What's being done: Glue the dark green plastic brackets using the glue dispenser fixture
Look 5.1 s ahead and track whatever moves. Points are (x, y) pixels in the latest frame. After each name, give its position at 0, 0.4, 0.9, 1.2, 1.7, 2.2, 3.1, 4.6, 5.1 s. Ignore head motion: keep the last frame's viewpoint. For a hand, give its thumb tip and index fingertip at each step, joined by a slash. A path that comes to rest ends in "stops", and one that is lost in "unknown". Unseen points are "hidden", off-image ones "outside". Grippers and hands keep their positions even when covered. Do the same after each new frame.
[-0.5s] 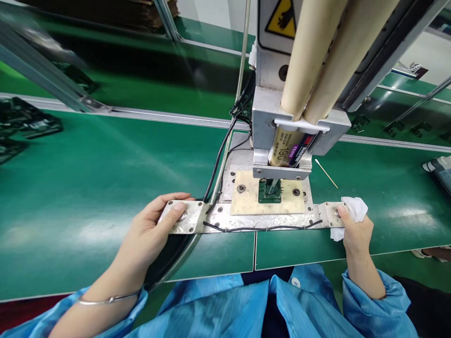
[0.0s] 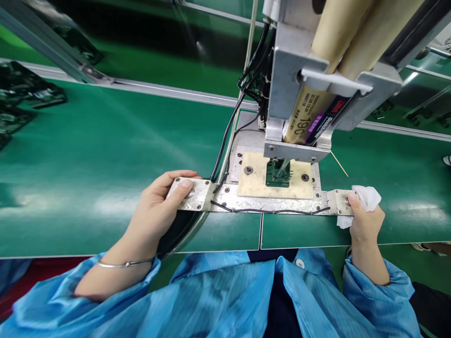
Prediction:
dark green plastic bracket: (278, 173) (278, 173) (278, 173) (278, 173) (274, 183) (242, 297) (253, 256) (204, 74) (224, 82)
dark green plastic bracket: (78, 43) (78, 43) (78, 43) (78, 43) (78, 43) (78, 43) (78, 43) (78, 43) (101, 33)
left hand: (194, 179)/(195, 175) (193, 180)/(195, 176) (197, 181)/(196, 174) (239, 184)/(232, 146) (283, 181)/(279, 171) (261, 253)/(292, 280) (236, 332)/(236, 224) (197, 66)/(187, 54) (131, 42)/(87, 9)

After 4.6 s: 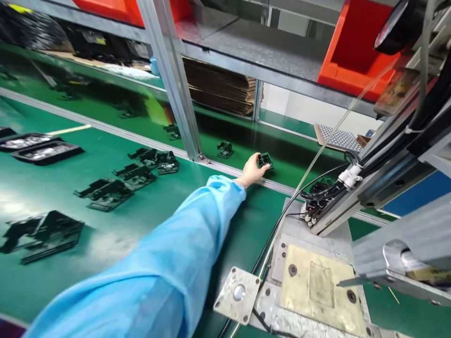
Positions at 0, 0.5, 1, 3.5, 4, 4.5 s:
dark green plastic bracket: (264, 161) (274, 166) stops
dark green plastic bracket: (225, 148) (227, 147) (252, 193) (330, 281) stops
left hand: (268, 164)/(264, 156) (236, 148)/(224, 134) (260, 199)/(255, 180) (250, 270)/(248, 256) (253, 278)/(249, 262) (253, 277)/(250, 261)

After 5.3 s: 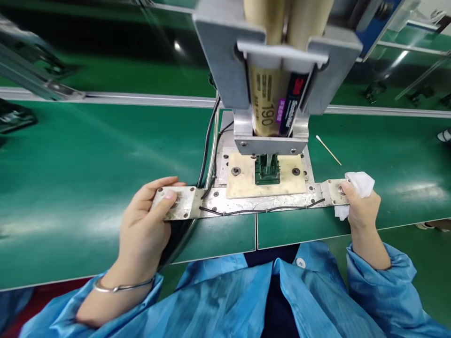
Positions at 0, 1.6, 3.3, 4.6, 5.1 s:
white wiping cloth: (358, 188) (358, 189) (330, 298) hidden hidden
dark green plastic bracket: (267, 169) (267, 169) (268, 261) (180, 72) (205, 77)
dark green plastic bracket: hidden (69, 59) (69, 59) (69, 59) (69, 44)
left hand: (182, 189)/(177, 180) (233, 192)/(219, 140) (262, 328)/(250, 236) (172, 67)/(154, 48) (98, 44)/(66, 27)
right hand: (341, 183)/(348, 179) (342, 185)/(348, 184) (295, 286)/(311, 306) unknown

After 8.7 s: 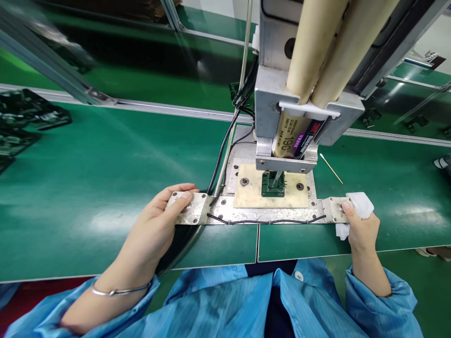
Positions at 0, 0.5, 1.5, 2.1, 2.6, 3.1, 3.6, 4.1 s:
white wiping cloth: (358, 207) (358, 208) (358, 208) (358, 208) (364, 207) (368, 209) (369, 211) hidden
dark green plastic bracket: (273, 184) (273, 184) (273, 184) (273, 184) (273, 184) (273, 184) (273, 187) (267, 243)
right hand: (341, 203)/(348, 199) (341, 202)/(348, 199) (343, 202)/(348, 200) (344, 202)/(349, 200) (356, 203)/(352, 198) (358, 203)/(357, 199) (360, 204)/(361, 204) unknown

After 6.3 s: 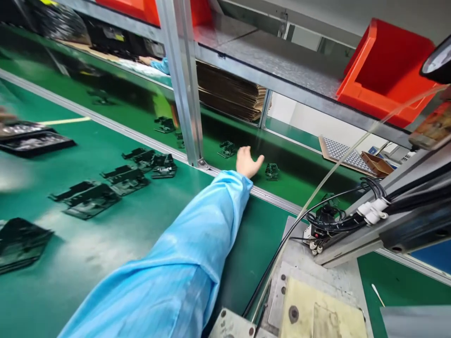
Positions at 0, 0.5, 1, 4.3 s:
dark green plastic bracket: (227, 148) (234, 181) (248, 244) (335, 336)

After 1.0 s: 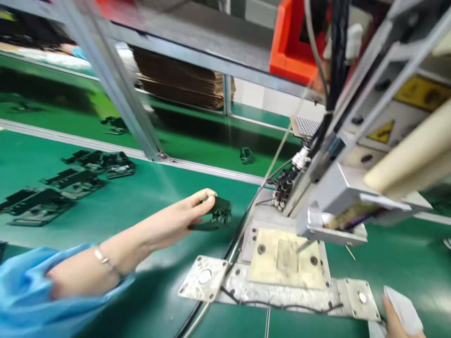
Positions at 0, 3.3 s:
dark green plastic bracket: (214, 213) (292, 258)
left hand: (219, 196)/(215, 206) (218, 263)/(218, 255)

